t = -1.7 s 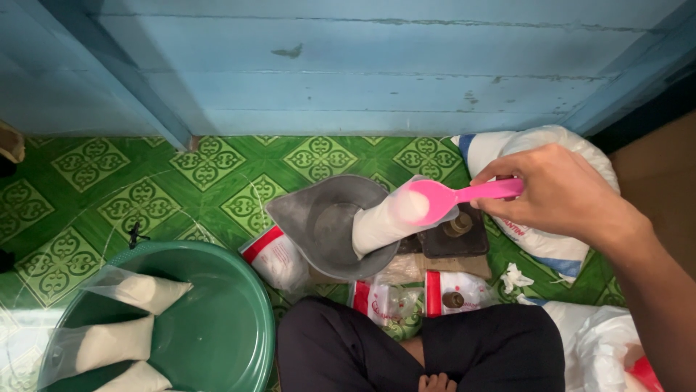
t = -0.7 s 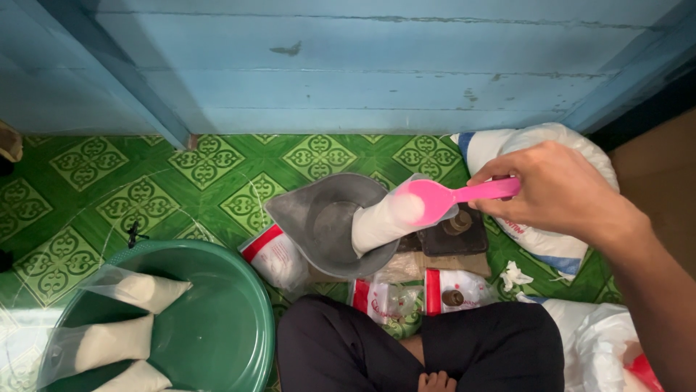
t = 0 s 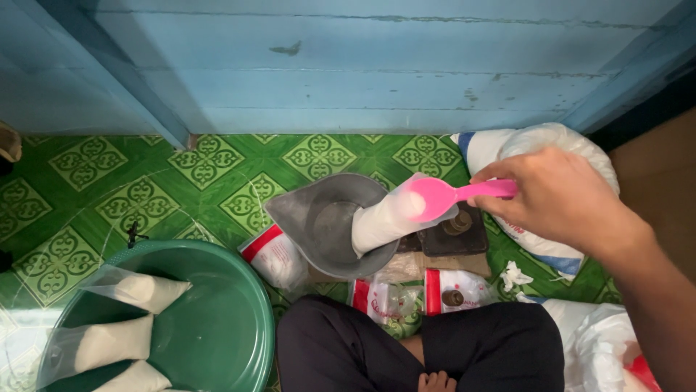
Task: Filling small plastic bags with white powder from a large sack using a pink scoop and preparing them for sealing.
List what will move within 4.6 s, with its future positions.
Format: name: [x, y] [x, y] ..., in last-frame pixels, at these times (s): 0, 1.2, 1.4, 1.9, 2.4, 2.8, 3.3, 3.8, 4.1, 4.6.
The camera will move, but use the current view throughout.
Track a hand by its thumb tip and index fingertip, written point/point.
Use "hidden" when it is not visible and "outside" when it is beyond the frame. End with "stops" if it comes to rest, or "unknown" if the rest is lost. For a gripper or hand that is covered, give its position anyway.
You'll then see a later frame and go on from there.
pink plastic scoop: [452, 196] [455, 201] [455, 202] [448, 204] [450, 198] [491, 193] [642, 285] outside outside [633, 385]
left hand: [457, 382]/[451, 386] [455, 380]/[451, 385] [459, 384]/[452, 384] [458, 381]/[452, 385] [458, 382]/[451, 386] outside/[444, 384] outside/[441, 378] outside/[436, 378] outside/[439, 378] outside/[442, 374]
right hand: [473, 204]/[481, 181] [470, 196]/[483, 188] [474, 199]/[483, 192] [460, 222]/[466, 189] [463, 215]/[471, 190] [525, 210]/[533, 196] outside outside outside [684, 385]/[674, 380]

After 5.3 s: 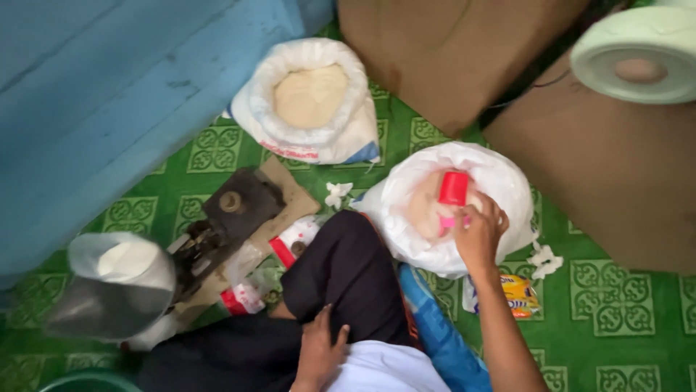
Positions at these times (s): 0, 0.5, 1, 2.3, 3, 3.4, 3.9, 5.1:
small clear bag of white powder: [125, 262] [125, 262] [135, 257] [118, 282] [134, 268] [150, 247] [150, 248] [146, 251]
left hand: [346, 328]/[330, 305] [267, 331]/[266, 313] [70, 305]/[53, 293] [12, 330]/[10, 313] [31, 311]/[35, 292] [66, 289]/[65, 270] [74, 275]/[66, 261] [66, 269]/[55, 256]
right hand: [456, 213]/[459, 213] [365, 223]/[370, 207] [150, 236]/[151, 221] [21, 295]/[14, 293] [59, 267]/[52, 264] [95, 244]/[84, 241] [97, 259]/[101, 248] [122, 252]/[119, 248]

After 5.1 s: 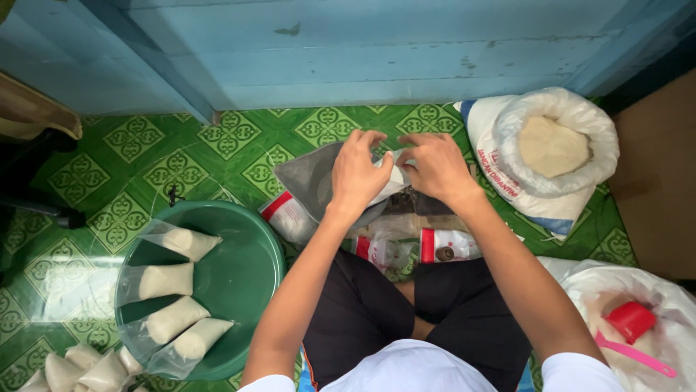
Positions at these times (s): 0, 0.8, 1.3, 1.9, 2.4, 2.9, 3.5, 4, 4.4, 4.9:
pink plastic scoop: [621, 348] [621, 348] [621, 348] [621, 348] [621, 348] [621, 342] [661, 350] outside outside outside
left hand: [389, 158]/[385, 142] [387, 169]/[377, 145] [383, 167]/[374, 144] [388, 186]/[385, 163] [412, 337]/[409, 310] [415, 330]/[403, 311] [412, 338]/[403, 317] [423, 339]/[416, 317] [516, 341]/[521, 339] [565, 330]/[546, 339]
right hand: [404, 169]/[405, 166] [408, 154]/[408, 133] [406, 153]/[421, 156] [424, 180]/[426, 165] [603, 302]/[612, 294] [629, 351]/[625, 360] [637, 346]/[623, 342] [649, 365]/[643, 375] [616, 343]/[619, 356] [566, 355]/[593, 335]

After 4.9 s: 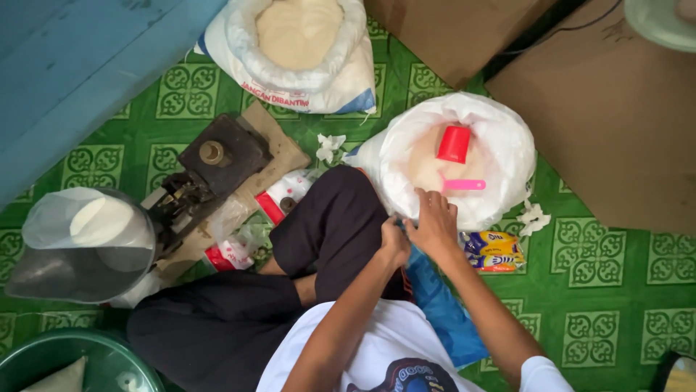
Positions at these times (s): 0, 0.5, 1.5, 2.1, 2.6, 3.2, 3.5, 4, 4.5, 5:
pink plastic scoop: [456, 185] [456, 185] [456, 185] [456, 185] [471, 184] [465, 142] [430, 134] [468, 148] [449, 157] [457, 156]
left hand: [396, 204]/[399, 215] [382, 190]/[392, 196] [378, 192]/[410, 191] [396, 194]/[399, 200] [407, 188]/[385, 184] [385, 180]/[373, 173] [386, 181]/[374, 173] [386, 183]/[371, 178] [349, 186]/[340, 185] [276, 252]/[273, 250]
right hand: [409, 223]/[417, 190] [429, 220]/[432, 202] [410, 244]/[403, 226] [476, 194]/[483, 167] [468, 191]/[472, 184] [471, 176]/[461, 170] [434, 157]/[428, 154] [479, 189]/[472, 181] [443, 176]/[444, 179] [463, 177]/[461, 190]

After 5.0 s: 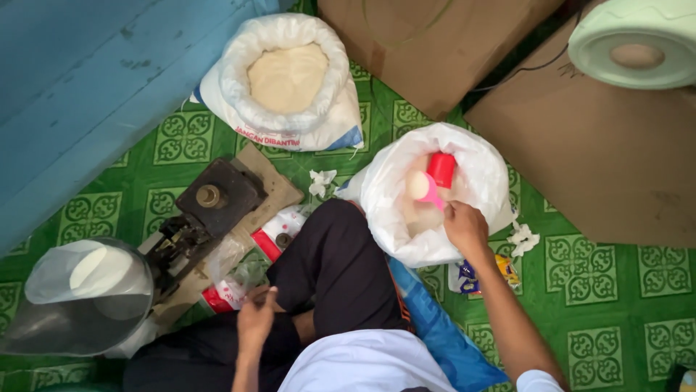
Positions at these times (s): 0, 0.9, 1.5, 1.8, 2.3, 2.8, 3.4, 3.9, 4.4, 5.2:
pink plastic scoop: [433, 197] [448, 220] [454, 217] [458, 204] [389, 174] [167, 219] [78, 249] [60, 266] [53, 275] [46, 278]
left hand: [273, 290]/[270, 289] [253, 310]/[243, 309] [256, 315]/[266, 292] [249, 333]/[242, 321] [201, 374]/[176, 354] outside outside outside outside outside
right hand: [450, 205]/[449, 218] [470, 242]/[457, 243] [469, 239]/[466, 234] [479, 228]/[474, 221] [430, 189]/[426, 176] [196, 213]/[197, 199] [97, 235]/[93, 220] [65, 253]/[78, 240] [55, 270]/[64, 251] [48, 272]/[58, 254]

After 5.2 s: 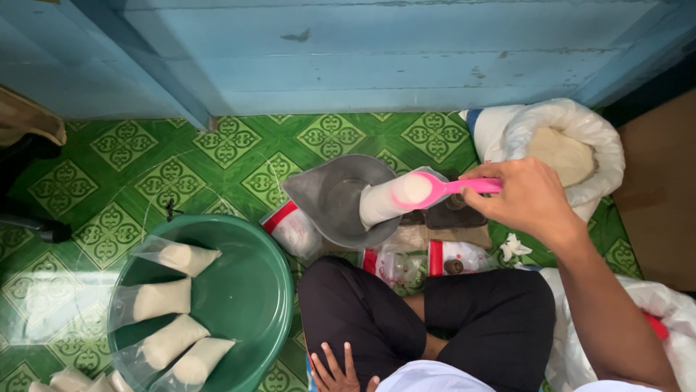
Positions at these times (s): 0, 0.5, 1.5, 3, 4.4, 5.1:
pink plastic scoop: [446, 188] [446, 187] [447, 189] [453, 188] [450, 195] [551, 201]
right hand: [473, 191]/[466, 181] [474, 191]/[465, 179] [471, 193]/[465, 179] [480, 193]/[474, 178] [462, 206]/[464, 193] [584, 219]/[582, 207]

